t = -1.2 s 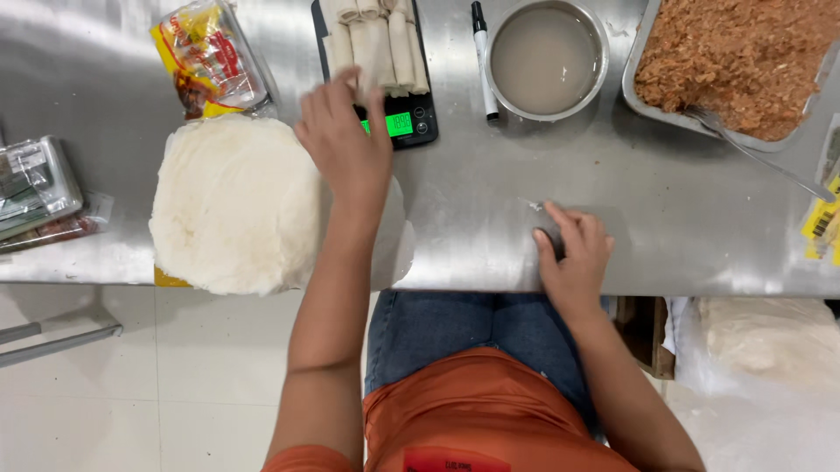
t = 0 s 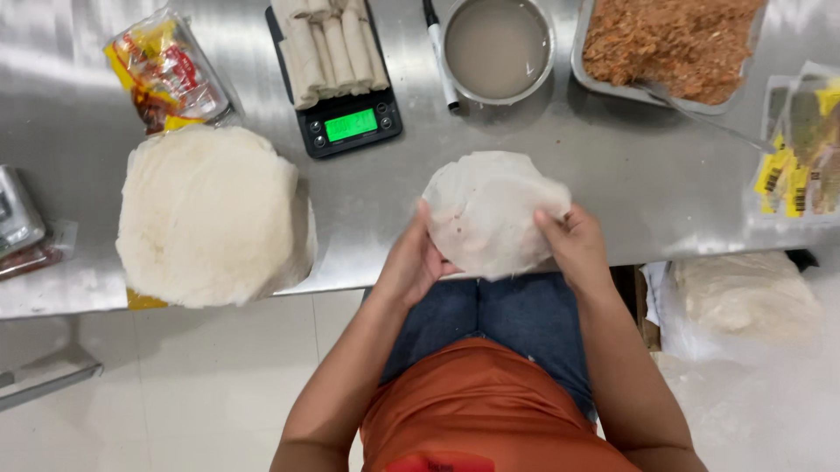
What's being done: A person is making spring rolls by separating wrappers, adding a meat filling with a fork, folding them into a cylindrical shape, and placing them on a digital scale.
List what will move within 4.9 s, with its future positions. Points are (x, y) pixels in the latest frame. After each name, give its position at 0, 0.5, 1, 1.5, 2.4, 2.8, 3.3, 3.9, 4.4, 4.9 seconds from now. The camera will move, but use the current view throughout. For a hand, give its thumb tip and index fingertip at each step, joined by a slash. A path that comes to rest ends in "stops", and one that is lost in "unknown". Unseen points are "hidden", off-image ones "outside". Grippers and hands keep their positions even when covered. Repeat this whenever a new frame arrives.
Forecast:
thin round spring roll wrapper: (493, 214) (485, 206) (480, 204) (482, 210) (482, 207) (479, 207) (479, 191) (482, 191) (485, 185) (499, 184)
metal fork: (709, 121) (709, 121) (710, 101) (703, 89) (538, 246) (555, 240) (684, 102) (698, 118) stops
left hand: (427, 210)/(461, 205) (439, 234)/(424, 205) (537, 243)/(522, 192) (505, 316)/(503, 330) (500, 267)/(514, 271) (500, 266)/(517, 266) (493, 237)/(500, 238) (459, 239)/(466, 223) (450, 245)/(458, 232) (482, 234)/(506, 234)
right hand: (541, 217)/(544, 203) (566, 218)/(576, 193) (736, 107)/(719, 102) (757, 100)/(715, 102) (544, 250)/(549, 246) (577, 253)/(571, 247) (682, 137)/(663, 104) (522, 233)/(518, 231) (490, 234)/(466, 233) (525, 239)/(524, 231)

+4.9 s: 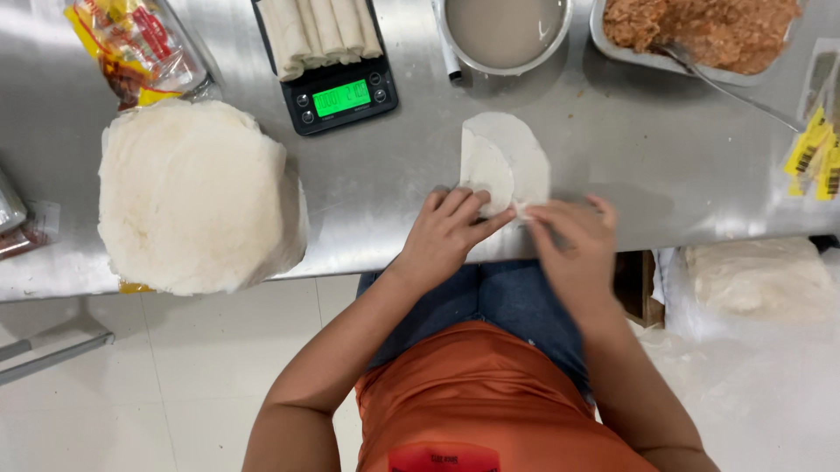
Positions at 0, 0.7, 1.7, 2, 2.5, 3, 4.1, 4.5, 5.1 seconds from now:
thin round spring roll wrapper: (504, 168) (490, 160) (482, 200) (483, 197) (485, 198) (485, 201) (489, 196) (486, 189) (494, 171)
left hand: (484, 223)/(510, 223) (473, 193)/(475, 197) (483, 252)/(493, 229) (480, 239)/(493, 224) (479, 236)/(492, 219) (480, 233)/(491, 219) (474, 232)/(484, 217) (471, 209)/(478, 204) (476, 187)/(481, 179)
right hand: (531, 228)/(529, 220) (506, 193)/(504, 193) (595, 176)/(571, 138) (619, 143)/(599, 91) (606, 108)/(586, 55) (596, 143)/(525, 119) (514, 234)/(501, 221) (498, 202)/(498, 200) (510, 186)/(505, 175)

